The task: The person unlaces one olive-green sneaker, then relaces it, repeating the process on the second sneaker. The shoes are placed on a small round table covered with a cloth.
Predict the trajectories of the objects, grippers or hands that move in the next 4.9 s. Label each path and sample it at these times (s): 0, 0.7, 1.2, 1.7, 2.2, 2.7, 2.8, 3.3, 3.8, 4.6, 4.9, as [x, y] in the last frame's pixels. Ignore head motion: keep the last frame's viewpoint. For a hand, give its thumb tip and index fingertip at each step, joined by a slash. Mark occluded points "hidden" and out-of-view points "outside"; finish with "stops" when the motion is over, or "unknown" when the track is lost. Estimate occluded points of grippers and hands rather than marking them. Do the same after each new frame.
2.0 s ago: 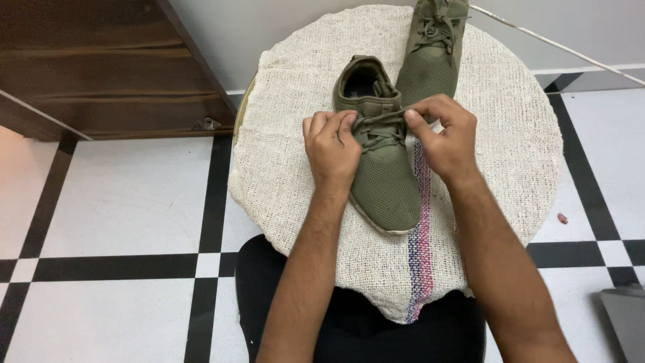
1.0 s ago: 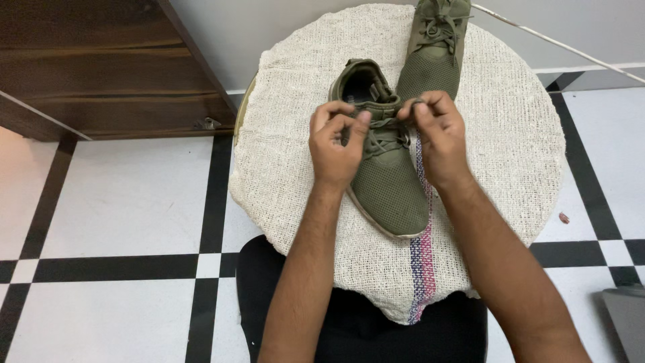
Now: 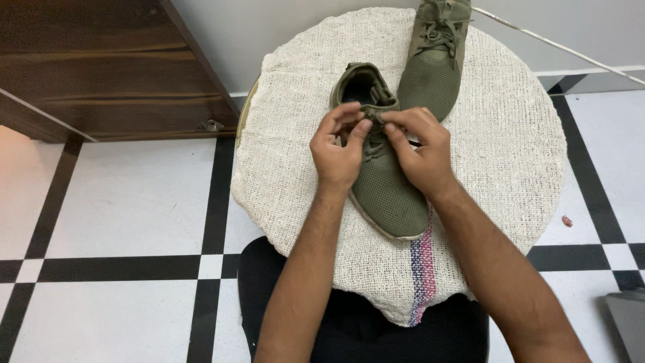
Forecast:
left hand: [367, 122]/[359, 109] [385, 132]/[385, 124] [381, 126]/[373, 119] [378, 126]/[378, 115] [383, 125]/[377, 118] [377, 121]/[376, 124] [376, 121]/[376, 123] [365, 118]/[369, 120] [353, 113]/[360, 122] [358, 115]/[355, 108] [373, 120]/[361, 91]
right hand: [388, 127]/[384, 117] [389, 130]/[390, 111] [385, 134]/[394, 102] [387, 129]/[395, 118] [392, 122]/[393, 120] [390, 124]/[388, 123] [387, 128]/[386, 125] [388, 130]/[395, 123] [401, 123]/[407, 120] [405, 119]/[411, 115] [408, 113]/[404, 93]

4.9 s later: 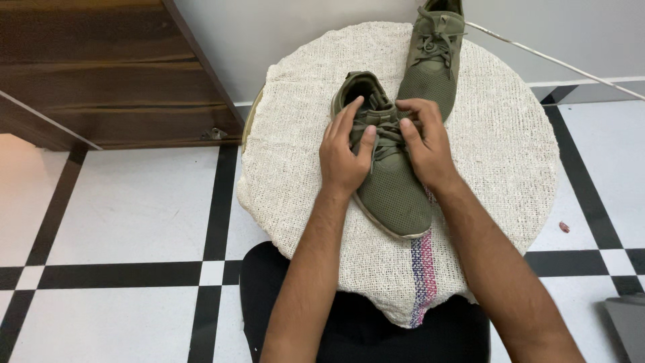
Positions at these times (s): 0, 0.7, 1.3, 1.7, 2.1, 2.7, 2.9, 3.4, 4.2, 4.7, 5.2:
olive-green sneaker: [384, 157] [383, 160] [383, 161] [384, 163] [383, 163] [384, 163] [383, 162] [381, 164] [381, 157] [369, 103] [354, 60]
left hand: [371, 127]/[359, 100] [374, 130]/[365, 119] [376, 128]/[357, 123] [372, 138]/[363, 127] [370, 142]/[367, 134] [359, 132]/[353, 112] [351, 130]/[348, 111] [348, 129]/[347, 112] [337, 129]/[341, 112] [333, 128]/[330, 107] [356, 125]/[334, 101]
right hand: [404, 121]/[400, 102] [392, 123]/[390, 111] [397, 122]/[406, 116] [402, 133]/[410, 123] [412, 134]/[412, 129] [401, 127]/[402, 108] [399, 125]/[402, 101] [362, 199]/[414, 136] [385, 159]/[408, 134] [383, 107]/[403, 90] [367, 62]/[389, 49]

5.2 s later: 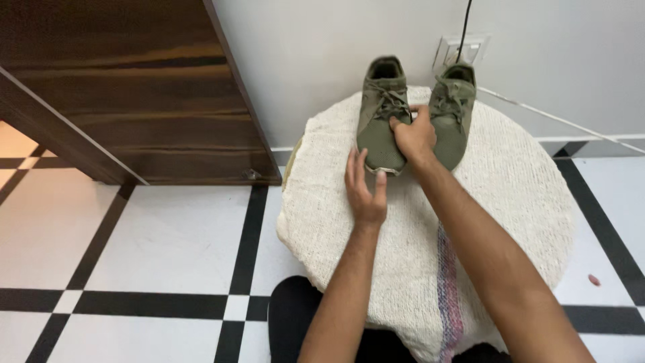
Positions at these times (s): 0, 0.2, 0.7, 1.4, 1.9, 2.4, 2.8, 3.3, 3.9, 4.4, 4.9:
olive-green sneaker: [450, 117] [450, 117] [450, 117] [445, 115] [447, 117] [442, 108] [433, 99] [427, 96] [381, 118] [420, 150] [424, 165]
left hand: [383, 170]/[364, 149] [389, 177]/[365, 150] [387, 180]/[374, 155] [389, 185]/[388, 161] [403, 194]/[408, 171] [408, 192]/[408, 168] [405, 184]/[399, 159] [391, 175]/[381, 153] [379, 169]/[355, 151] [392, 192]/[378, 164] [407, 199]/[394, 178]
right hand: [393, 118]/[412, 109] [388, 116]/[408, 108] [384, 122]/[403, 108] [410, 153]/[469, 126] [423, 160]/[467, 133] [441, 150]/[470, 132] [443, 152]/[470, 123] [451, 153]/[466, 119] [399, 172]/[419, 144] [425, 154]/[439, 142] [450, 143]/[444, 144]

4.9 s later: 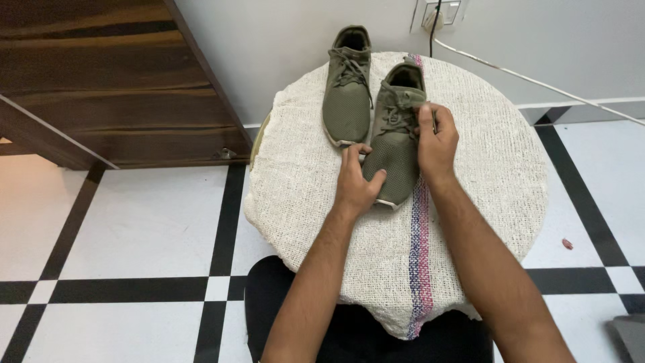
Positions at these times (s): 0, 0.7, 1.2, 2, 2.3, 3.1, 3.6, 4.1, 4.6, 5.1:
olive-green sneaker: [396, 134] [394, 143] [394, 143] [397, 142] [400, 143] [397, 151] stops
left hand: [382, 172]/[368, 150] [386, 131]/[384, 117] [382, 131]/[380, 127] [386, 133]/[392, 126] [392, 136]/[393, 131] [389, 135]/[387, 140] [396, 130]/[393, 125] [395, 137]/[388, 134] [394, 131]/[388, 129] [384, 131]/[379, 131]
right hand: [424, 109]/[418, 110] [399, 132]/[400, 120] [400, 133]/[403, 123] [411, 128]/[411, 126] [422, 126]/[424, 123] [431, 120]/[432, 121] [434, 132]/[421, 121] [411, 128]/[415, 124] [411, 131]/[413, 125] [415, 127]/[418, 129]

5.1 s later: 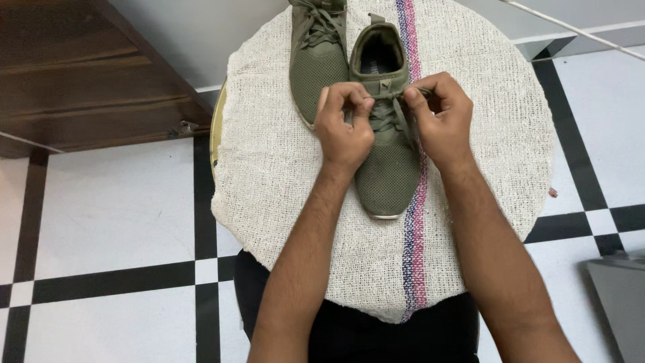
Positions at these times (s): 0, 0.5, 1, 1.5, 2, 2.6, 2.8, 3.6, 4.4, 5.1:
olive-green sneaker: [319, 52] [319, 52] [319, 52] [319, 52] [319, 52] [319, 52] [319, 52] [319, 52] [317, 25] [330, 47]
olive-green sneaker: [385, 121] [380, 117] [383, 116] [382, 117] [383, 117] [384, 117] [383, 116] [391, 92] [392, 7] [392, 11]
left hand: [369, 98]/[362, 100] [354, 96]/[351, 96] [372, 99]/[370, 86] [365, 98]/[360, 97] [366, 97]/[361, 95] [351, 93]/[357, 87] [351, 93]/[355, 85] [352, 101]/[363, 93] [351, 89]/[306, 68] [360, 118]/[336, 97]
right hand: [409, 89]/[412, 91] [417, 84]/[404, 88] [397, 100]/[399, 83] [405, 93]/[413, 87] [407, 91]/[413, 85] [409, 109]/[427, 83] [376, 149]/[424, 100] [394, 140]/[440, 80] [395, 65]/[434, 29] [371, 80]/[364, 52]

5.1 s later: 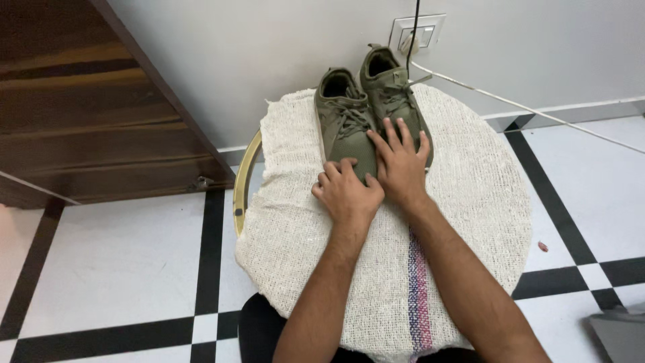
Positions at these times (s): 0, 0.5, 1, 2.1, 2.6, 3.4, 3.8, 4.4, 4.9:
olive-green sneaker: [347, 126] [349, 128] [349, 124] [347, 122] [361, 143] [364, 151] stops
left hand: [368, 180]/[349, 162] [355, 154]/[337, 138] [348, 146]/[326, 128] [344, 147]/[324, 133] [351, 160]/[341, 143] [359, 150]/[361, 138] [355, 151]/[361, 148] [358, 153]/[355, 141] [351, 151]/[333, 138]
right hand: [377, 150]/[372, 130] [376, 150]/[375, 141] [374, 153]/[379, 127] [354, 173]/[373, 134] [377, 153]/[389, 154] [373, 154]/[376, 143] [377, 150]/[380, 143] [392, 142]/[395, 140] [358, 171]/[382, 125]

